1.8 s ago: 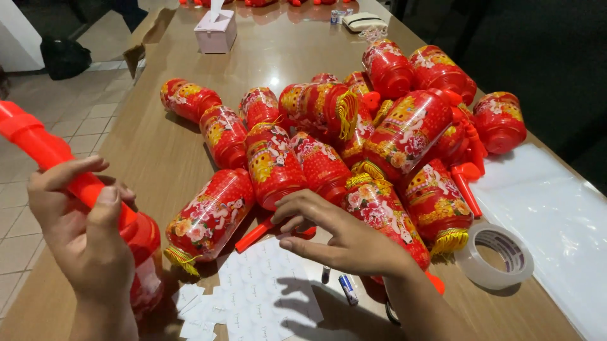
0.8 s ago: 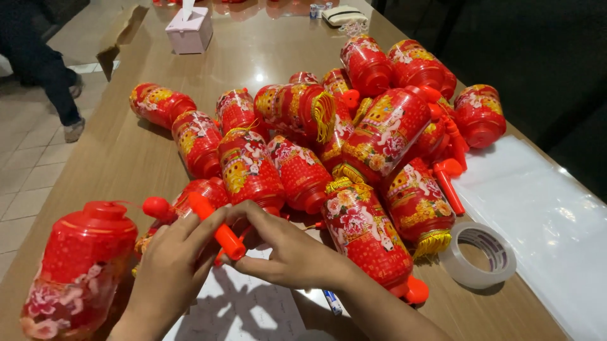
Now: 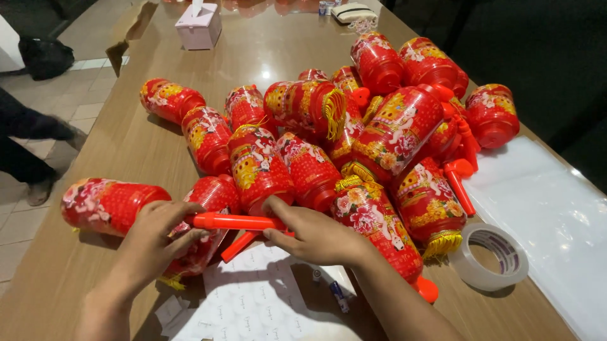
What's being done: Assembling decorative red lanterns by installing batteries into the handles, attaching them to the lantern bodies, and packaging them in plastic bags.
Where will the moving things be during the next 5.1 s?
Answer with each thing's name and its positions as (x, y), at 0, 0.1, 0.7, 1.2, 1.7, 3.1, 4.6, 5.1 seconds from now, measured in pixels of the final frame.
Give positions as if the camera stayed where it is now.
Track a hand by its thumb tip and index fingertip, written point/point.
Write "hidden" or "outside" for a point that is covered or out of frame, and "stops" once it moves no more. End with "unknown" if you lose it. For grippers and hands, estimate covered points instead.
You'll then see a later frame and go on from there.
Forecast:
red lantern with gold tassel: (112, 207) (115, 205) (124, 199) (121, 205) stops
red plastic handle tube: (249, 223) (250, 229) (250, 229) (256, 228) (258, 221) (266, 222) (268, 230) (267, 223)
red handle cap with cord: (203, 221) (207, 226) (212, 228) (218, 225) (222, 220) (231, 223) (235, 231) (238, 224)
left hand: (200, 232)/(200, 215) (205, 236)/(209, 218) (211, 235)/(213, 234) (221, 238)/(226, 217) (227, 239)/(228, 209) (228, 232)/(230, 217) (233, 232)/(235, 233) (238, 235)/(239, 213)
right hand: (264, 234)/(264, 223) (262, 242)/(260, 229) (251, 240)/(256, 233) (259, 239)/(263, 237) (261, 236)/(273, 224) (264, 241)/(272, 222) (273, 242)/(272, 227) (278, 236)/(280, 219)

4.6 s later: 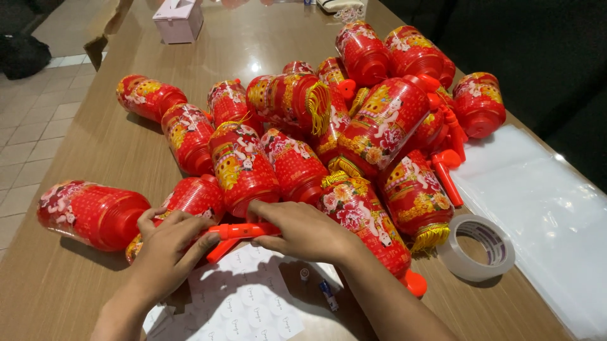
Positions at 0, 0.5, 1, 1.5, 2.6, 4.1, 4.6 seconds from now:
red plastic handle tube: (252, 230) (251, 223) (268, 215) (226, 285) (309, 241) (290, 246) (263, 255)
red handle cap with cord: (218, 232) (221, 225) (223, 223) hidden (202, 259) stops
blue and silver AA battery: (304, 275) (304, 275) (304, 275) (304, 275) (304, 275) (254, 247) hidden
left hand: (215, 234)/(219, 234) (221, 237)/(221, 214) (218, 230)/(219, 226) (216, 255)/(220, 236) (274, 297)/(271, 274) (255, 256)/(252, 241) (271, 266)/(269, 238)
right hand: (257, 243)/(255, 227) (263, 237)/(263, 219) (264, 232)/(267, 215) (233, 309)/(196, 273) (308, 256)/(277, 236) (283, 264)/(270, 251) (265, 275)/(251, 259)

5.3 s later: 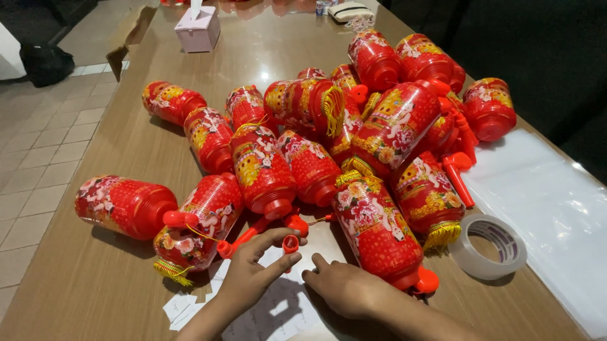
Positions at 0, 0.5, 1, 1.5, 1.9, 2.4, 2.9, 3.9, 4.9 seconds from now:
red plastic handle tube: (290, 248) (287, 251) (293, 250) (285, 256) (286, 245) (288, 258) (294, 255) (252, 279) (255, 290)
red handle cap with cord: (225, 249) (225, 249) (225, 249) (225, 249) (225, 249) (225, 249) (225, 249) (209, 276) (225, 293)
blue and silver AA battery: (327, 249) (318, 222) (312, 228) (302, 236) (291, 234) (292, 241) (293, 248) (233, 278) hidden
left hand: (298, 255)/(302, 236) (298, 253)/(298, 235) (303, 257)/(300, 239) (303, 258)/(300, 248) (295, 248)/(299, 231) (293, 246)/(292, 232) (300, 261)/(300, 244) (214, 291)/(215, 263) (235, 302)/(232, 296)
right hand: (326, 289)/(315, 285) (320, 234)/(309, 220) (323, 238)/(296, 219) (299, 250)/(287, 234) (299, 233)/(292, 222) (292, 239)/(277, 237) (296, 275)/(289, 271) (245, 295)/(244, 288) (257, 302)/(247, 279)

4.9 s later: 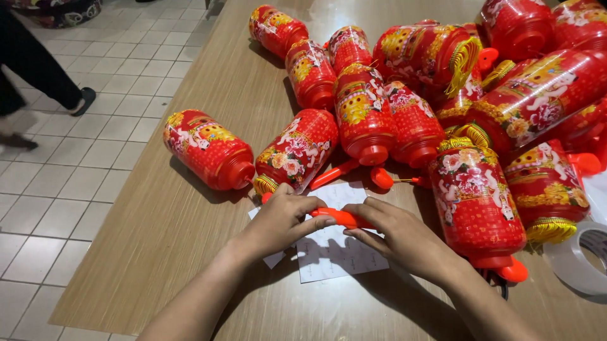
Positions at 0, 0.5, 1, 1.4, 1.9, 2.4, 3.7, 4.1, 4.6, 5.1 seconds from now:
red plastic handle tube: (349, 220) (351, 222) (354, 221) (356, 217) (354, 214) (360, 219) (369, 221) (357, 220) stops
red handle cap with cord: (320, 214) (321, 214) (320, 217) (323, 214) (326, 213) stops
left hand: (333, 223)/(324, 219) (333, 223)/(321, 221) (330, 224)/(318, 224) (332, 224)/(323, 220) (333, 212)/(327, 224) (339, 229)/(337, 209) stops
right hand: (350, 230)/(341, 208) (347, 236)/(358, 227) (358, 234)/(353, 217) (361, 231)/(353, 211) (362, 220)/(350, 206) (362, 224)/(350, 214) (368, 232)/(363, 211) (370, 217)/(363, 220) (363, 214)/(361, 229) (356, 223)/(351, 229)

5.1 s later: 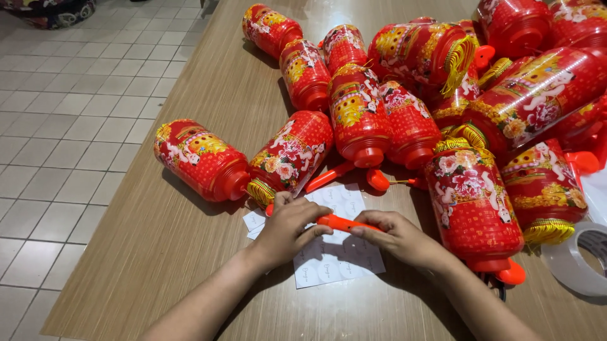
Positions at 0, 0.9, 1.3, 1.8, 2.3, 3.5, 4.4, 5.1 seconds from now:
red lantern with gold tassel: (201, 159) (201, 159) (201, 159) (201, 159) (201, 159) (166, 176) (292, 298) (342, 221)
red plastic handle tube: (351, 225) (351, 242) (351, 224) (354, 228) (352, 225) (264, 141) (566, 148) (416, 147)
red handle cap with cord: (324, 220) (333, 236) (325, 223) (330, 226) (328, 223) (191, 127) hidden (402, 119)
left hand: (334, 229)/(331, 215) (336, 246)/(336, 232) (331, 234)/(328, 215) (334, 234)/(333, 217) (331, 234)/(330, 218) (191, 164)/(129, 131) (238, 307)/(284, 162) (357, 151)/(353, 117)
right hand: (352, 227)/(347, 234) (355, 249)/(373, 263) (355, 232)/(358, 220) (350, 230)/(351, 229) (352, 228)/(345, 226) (268, 160)/(264, 155) (552, 175)/(533, 155) (417, 139)/(402, 156)

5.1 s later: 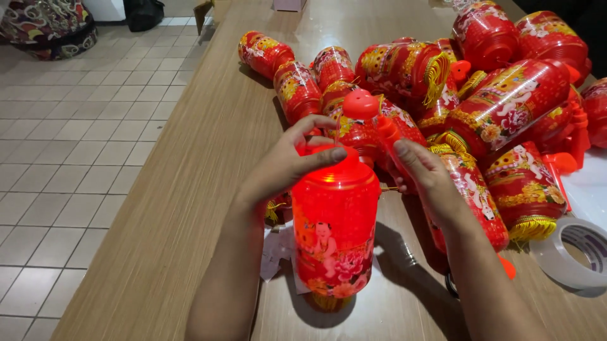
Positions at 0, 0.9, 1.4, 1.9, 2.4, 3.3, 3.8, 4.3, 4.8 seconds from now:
red lantern with gold tassel: (334, 223) (330, 241) (325, 241) (325, 244) (320, 252) (319, 254) (310, 254) (319, 250) (328, 238)
red plastic handle tube: (398, 152) (384, 215) (385, 217) (387, 221) (383, 233) (380, 220) (386, 230) (413, 210) (411, 212)
red handle cap with cord: (384, 127) (375, 180) (370, 185) (370, 188) (363, 206) (365, 205) (371, 210) (401, 185) (402, 184)
left hand: (342, 155)/(339, 126) (338, 166)/(341, 155) (336, 168)/(339, 158) (332, 168)/(340, 161) (364, 214)/(372, 205) (371, 213)/(371, 204) (370, 216)/(377, 201) (359, 222)/(335, 192) (354, 203)/(342, 180)
right hand: (398, 144)/(386, 160) (387, 204)/(364, 189) (385, 210)/(374, 219) (390, 214)/(371, 230) (386, 223)/(363, 229) (382, 222)/(371, 229) (386, 225)/(368, 228) (416, 201)/(401, 215) (412, 201)/(393, 207)

